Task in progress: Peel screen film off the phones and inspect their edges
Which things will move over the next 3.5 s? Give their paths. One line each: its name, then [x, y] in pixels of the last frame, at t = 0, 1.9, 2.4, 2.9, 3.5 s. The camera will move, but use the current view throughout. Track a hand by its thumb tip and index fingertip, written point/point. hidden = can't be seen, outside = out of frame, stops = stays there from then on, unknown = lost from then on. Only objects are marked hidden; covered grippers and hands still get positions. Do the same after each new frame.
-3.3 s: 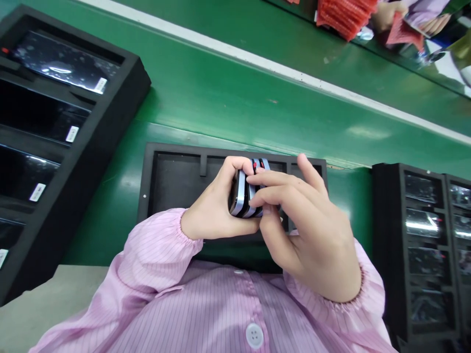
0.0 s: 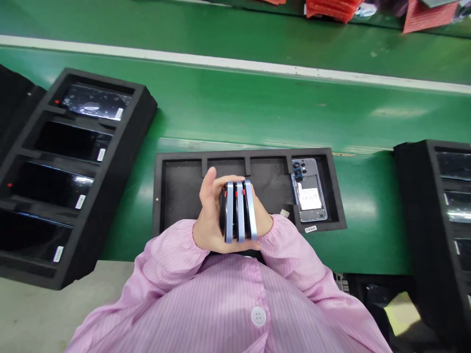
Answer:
stack of light blue phones: [240, 210] [229, 177] [233, 199] [235, 214] [250, 203]
left hand: [260, 253]/[212, 168] [253, 207]/[207, 139] [248, 258]/[222, 169] [238, 283]/[219, 168] [248, 289]/[257, 185]

